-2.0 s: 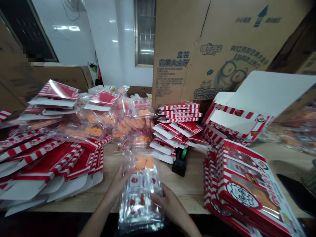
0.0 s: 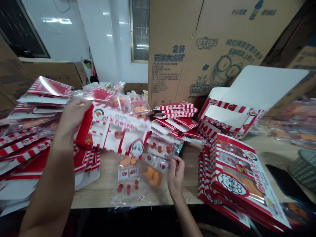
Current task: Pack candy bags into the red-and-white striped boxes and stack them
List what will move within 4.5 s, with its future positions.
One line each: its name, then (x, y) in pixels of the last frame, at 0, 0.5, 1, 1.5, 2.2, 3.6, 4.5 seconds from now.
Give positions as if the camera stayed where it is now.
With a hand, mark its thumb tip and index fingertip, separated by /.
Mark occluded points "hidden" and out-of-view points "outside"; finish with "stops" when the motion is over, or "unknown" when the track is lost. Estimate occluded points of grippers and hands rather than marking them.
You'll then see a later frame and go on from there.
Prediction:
red-and-white striped box: (114, 130) (136, 215) (142, 220) (139, 222) (151, 226) (141, 228) (144, 226)
clear candy bag: (158, 158) (174, 147) (163, 159) (156, 154) (161, 167) (159, 170) (140, 233)
left hand: (92, 103)/(94, 106) (154, 175)/(158, 182) (136, 180)/(136, 183) (136, 181)/(136, 176) (143, 193)/(142, 201) (128, 192)/(127, 199) (134, 190)/(128, 202)
right hand: (170, 160)/(172, 157) (179, 154)/(179, 157) (174, 158)/(176, 158) (166, 154)/(169, 154) (168, 148)/(171, 137) (173, 154)/(174, 149) (153, 205)/(156, 215)

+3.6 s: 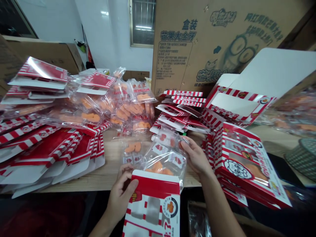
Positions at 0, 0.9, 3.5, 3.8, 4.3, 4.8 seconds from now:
red-and-white striped box: (184, 93) (184, 93) (139, 173) (141, 180) (141, 180) (144, 187)
clear candy bag: (165, 157) (151, 212) hidden hidden hidden hidden
clear candy bag: (132, 157) (132, 157) (103, 145) (129, 154) (135, 150) (186, 128)
left hand: (137, 177)/(136, 183) (142, 175)/(136, 186) (83, 135)/(83, 128) (117, 139)/(119, 130) (127, 131)/(133, 129) unknown
right hand: (181, 141)/(181, 137) (163, 189)/(165, 197) (153, 143)/(154, 140) (168, 136)/(157, 135) (154, 148)/(145, 148) (175, 138)/(176, 135)

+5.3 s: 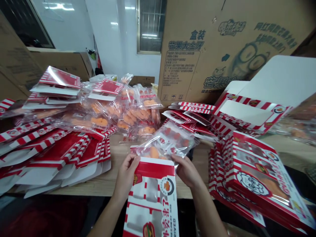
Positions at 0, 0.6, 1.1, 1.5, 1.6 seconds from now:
red-and-white striped box: (152, 202) (157, 212) (149, 214) (146, 172) (143, 175)
clear candy bag: (167, 144) (166, 159) (144, 217) (147, 175) (145, 177)
left hand: (141, 156)/(138, 160) (147, 176)/(146, 189) (135, 180)/(129, 191) (135, 146)/(132, 145) (139, 155)/(133, 150)
right hand: (172, 154)/(171, 155) (177, 139)/(177, 131) (164, 197)/(155, 197) unknown

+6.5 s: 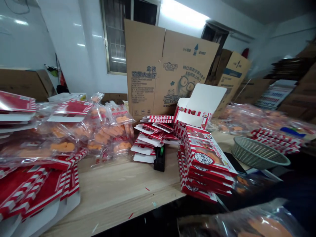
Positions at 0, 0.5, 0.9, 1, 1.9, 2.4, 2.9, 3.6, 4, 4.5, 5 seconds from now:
red-and-white striped box: (160, 118) (160, 118) (160, 118) (160, 118) (160, 118) (162, 116) (112, 120) (126, 185) (131, 187) (129, 188) (132, 194)
clear candy bag: hidden hidden (112, 156) (114, 160) (131, 169) (131, 169) (148, 149) (144, 140) (143, 137) (140, 142) (141, 141)

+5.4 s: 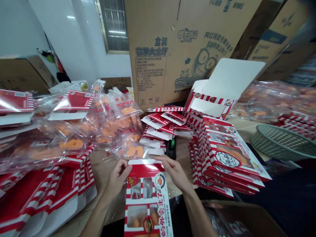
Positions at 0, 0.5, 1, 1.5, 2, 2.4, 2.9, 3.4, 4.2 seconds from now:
red-and-white striped box: (147, 203) (168, 192) (241, 142) (237, 140) stops
red-and-white striped box: (165, 109) (165, 109) (165, 109) (168, 103) (121, 131) (125, 202) (123, 201) (126, 203) (135, 206)
clear candy bag: (143, 197) (164, 192) (242, 144) (244, 143) hidden hidden hidden hidden hidden
clear candy bag: (131, 151) (131, 151) (131, 151) (131, 151) (134, 173) (143, 143) (144, 127) (160, 131) (139, 149)
left hand: (132, 165)/(125, 169) (160, 175)/(152, 155) (228, 127)/(213, 111) (156, 103)/(154, 103) (96, 112)/(96, 107) (133, 155)/(136, 152) (138, 143)/(139, 141) (120, 168)/(120, 170) (125, 170)/(125, 175)
right hand: (163, 161)/(155, 160) (196, 178)/(186, 171) (199, 177)/(193, 181) (186, 174)/(181, 175) (145, 161)/(146, 163) (162, 140)/(162, 142) (156, 143)/(156, 130) (149, 142)/(150, 136) (150, 131)/(150, 123)

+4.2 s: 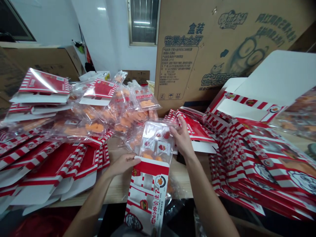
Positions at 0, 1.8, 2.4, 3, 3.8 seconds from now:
red-and-white striped box: (148, 196) (291, 152) stops
red-and-white striped box: hidden (141, 101) (128, 185) (142, 193) (148, 195)
clear candy bag: (157, 144) (295, 157) stops
clear candy bag: (134, 142) (134, 142) (159, 145) (157, 141) (171, 139)
left hand: (140, 160)/(138, 165) (116, 98)/(115, 96) (125, 148)/(124, 150) (134, 155)/(141, 159) (137, 153)/(136, 154)

